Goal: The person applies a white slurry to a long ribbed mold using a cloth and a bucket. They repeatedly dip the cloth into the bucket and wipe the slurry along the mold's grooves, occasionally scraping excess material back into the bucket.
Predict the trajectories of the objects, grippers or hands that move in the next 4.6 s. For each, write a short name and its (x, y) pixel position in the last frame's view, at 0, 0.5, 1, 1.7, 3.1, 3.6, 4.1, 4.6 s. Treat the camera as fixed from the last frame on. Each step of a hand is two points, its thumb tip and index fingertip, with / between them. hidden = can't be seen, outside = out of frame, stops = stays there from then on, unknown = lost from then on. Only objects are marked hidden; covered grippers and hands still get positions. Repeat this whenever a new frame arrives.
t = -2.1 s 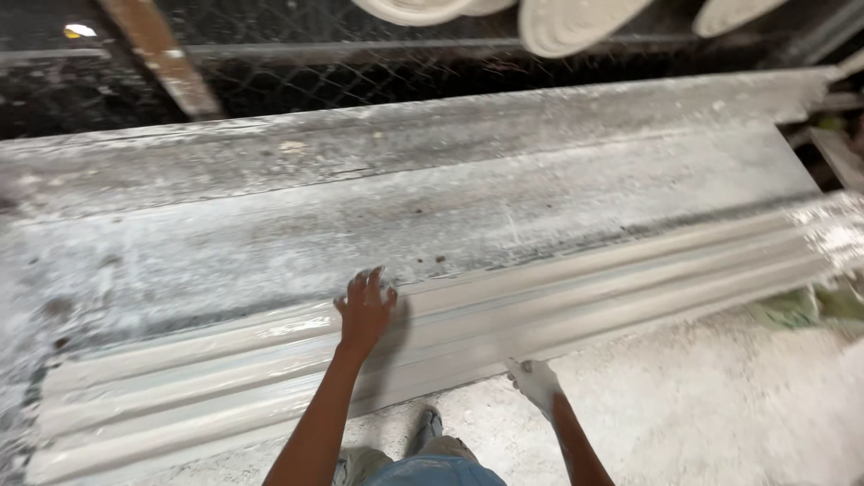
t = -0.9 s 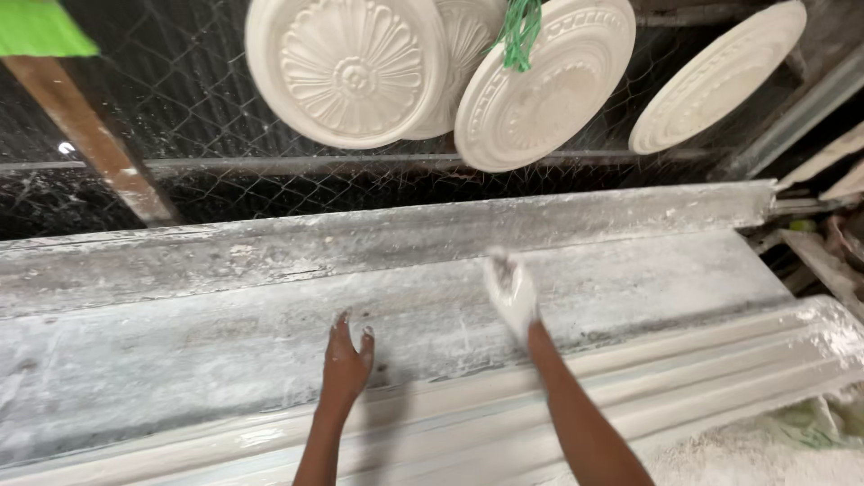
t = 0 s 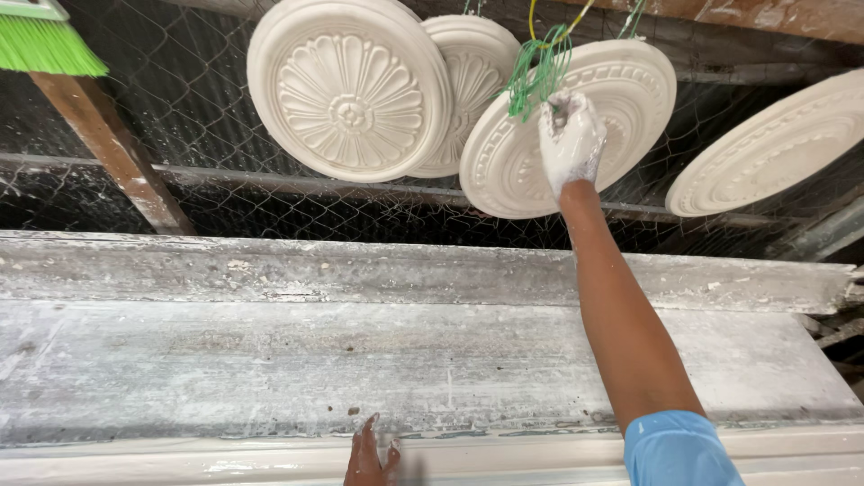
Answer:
green string loops: (545, 84) (608, 34) (360, 372) (215, 454) (20, 438) (59, 434) (68, 425) (68, 425)
left hand: (362, 428)/(370, 413) (388, 441)/(380, 418) (333, 444)/(321, 422) (172, 483)/(180, 468) outside outside outside outside
right hand: (549, 110)/(549, 100) (603, 45)/(618, 39) (379, 396)/(379, 387) (235, 475)/(234, 469) (42, 445)/(51, 433) (74, 416)/(90, 419) outside outside

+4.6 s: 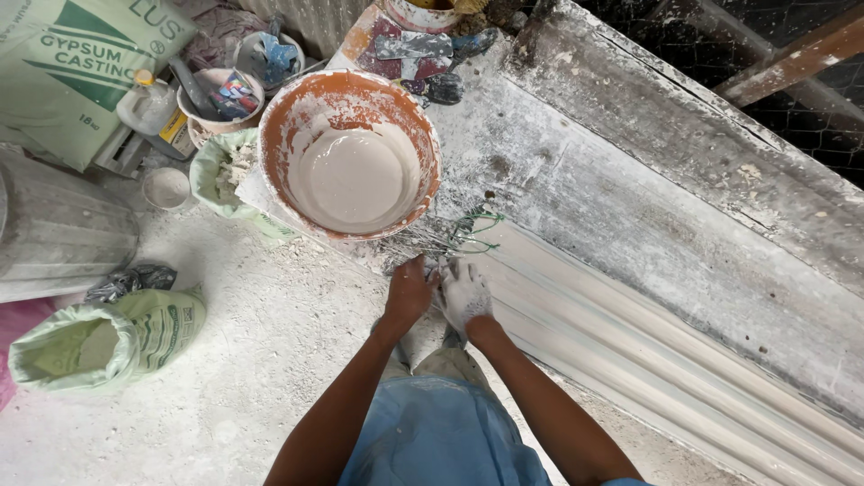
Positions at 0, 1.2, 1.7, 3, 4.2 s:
left hand: (437, 273)/(422, 255) (443, 281)/(463, 271) (454, 283)/(461, 277) (478, 236)/(470, 221) (455, 223)/(439, 200)
right hand: (442, 294)/(447, 271) (480, 290)/(482, 286) (509, 303)/(510, 297) (524, 324)/(513, 309) (472, 234)/(474, 229)

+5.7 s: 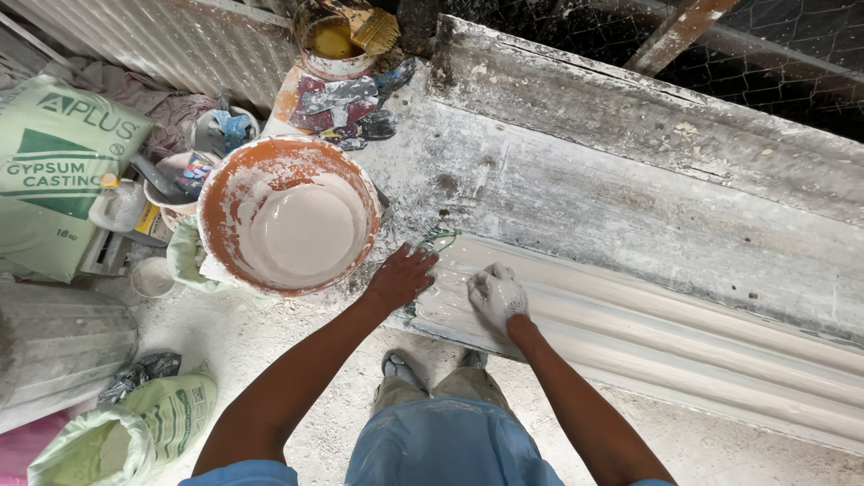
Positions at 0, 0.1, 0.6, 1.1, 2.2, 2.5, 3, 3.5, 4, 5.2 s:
left hand: (421, 285)/(428, 278) (421, 286)/(425, 280) (434, 267)/(426, 254) (432, 237)/(421, 224) (430, 245)/(414, 231) (428, 254)/(429, 235) (439, 254)/(454, 238) (454, 259)/(455, 253) (479, 253)/(472, 241) (467, 245)/(469, 226)
right hand: (470, 291)/(476, 282) (478, 295)/(481, 291) (491, 298)/(482, 292) (489, 281)/(479, 274) (440, 247)/(439, 240) (494, 231)/(495, 227) (480, 261)/(484, 249) (493, 253)/(494, 252) (520, 266)/(513, 261) (519, 242)/(508, 236)

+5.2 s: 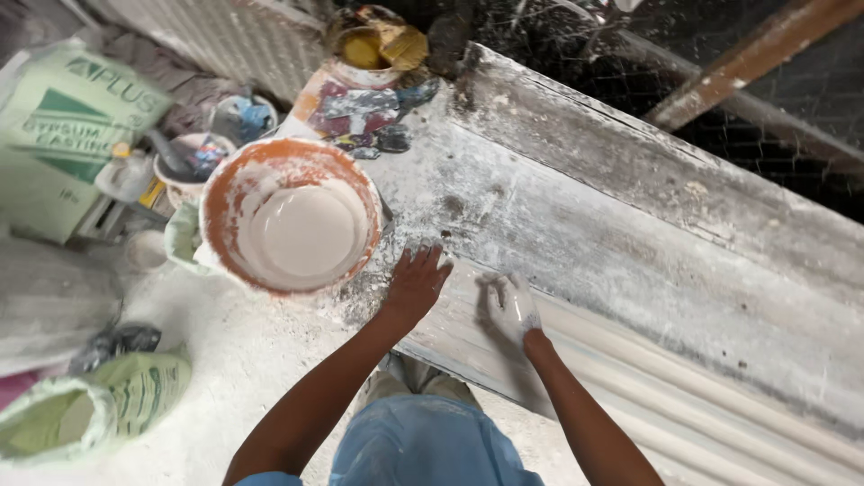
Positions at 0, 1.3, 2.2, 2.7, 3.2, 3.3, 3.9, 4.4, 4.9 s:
orange plastic bucket: (290, 216) (257, 259) (227, 270) (213, 272) (206, 268) (203, 269) (231, 274) stops
left hand: (442, 278)/(450, 261) (191, 269)/(167, 253) (164, 277)/(148, 260) (157, 280)/(140, 262) (155, 289)/(140, 267) (146, 292)/(134, 272) (167, 280)/(158, 263) stops
right hand: (493, 290)/(484, 281) (334, 267)/(339, 261) (334, 313)/(328, 308) (296, 312)/(292, 307) (295, 283)/(294, 279) (296, 286)/(294, 281) (344, 288)/(346, 286) (333, 277)/(334, 274) (320, 275)/(324, 273)

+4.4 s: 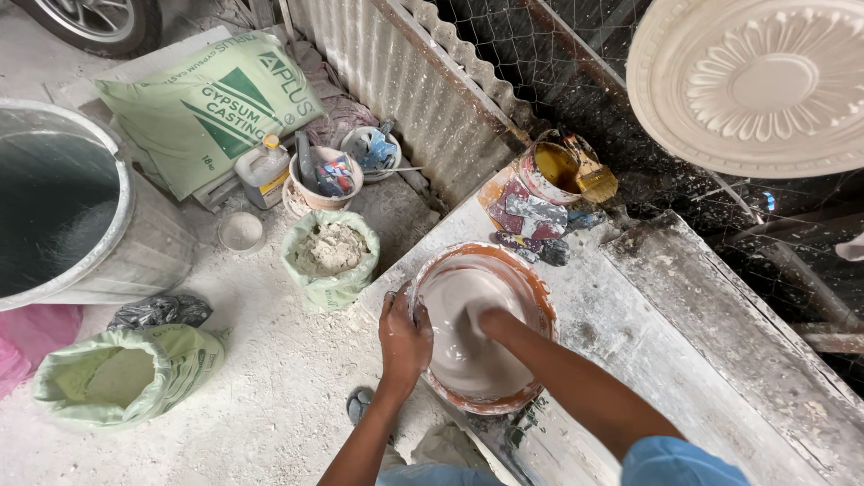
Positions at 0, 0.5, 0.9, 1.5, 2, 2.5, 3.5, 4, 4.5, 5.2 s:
orange plastic bucket: (482, 328) (481, 329) (485, 336) (493, 336) (488, 328) (518, 332) (557, 326) (635, 392) (658, 428) (689, 450)
left hand: (417, 307)/(411, 282) (419, 307)/(409, 282) (421, 312)/(412, 287) (426, 313)/(415, 287) (431, 312)/(416, 285) (455, 315)/(447, 287) (523, 290)/(505, 288) (624, 395)/(618, 420) (677, 462)/(678, 484) outside
right hand: (471, 316)/(468, 312) (458, 309)/(458, 306) (471, 310)/(470, 309) (454, 315)/(454, 315) (462, 267)/(462, 269) (467, 316)/(464, 324) (613, 332)/(609, 326) (661, 380)/(657, 371) (671, 402)/(669, 388) (689, 431)/(687, 418)

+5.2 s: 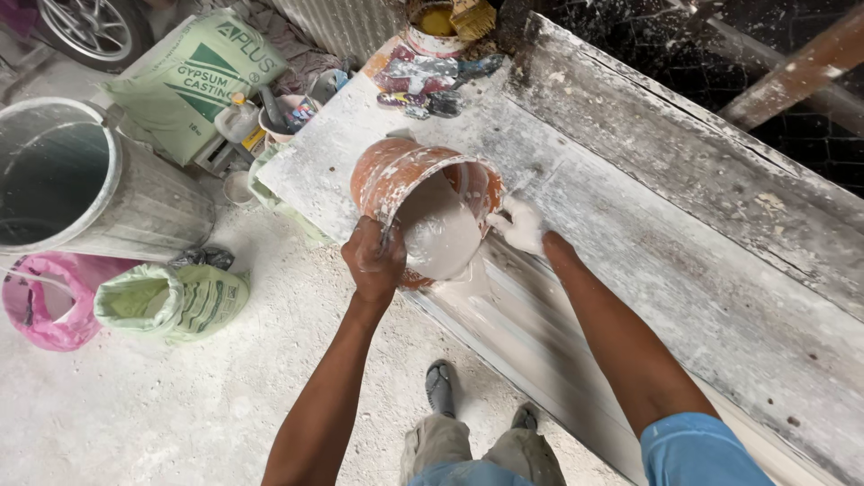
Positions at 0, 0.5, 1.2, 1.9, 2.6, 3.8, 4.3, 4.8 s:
orange plastic bucket: (425, 212) (556, 270) outside outside outside outside outside outside
left hand: (392, 224)/(385, 233) (561, 319)/(558, 330) outside outside outside outside outside outside
right hand: (490, 218)/(496, 210) (602, 277)/(596, 258) outside outside outside outside outside outside

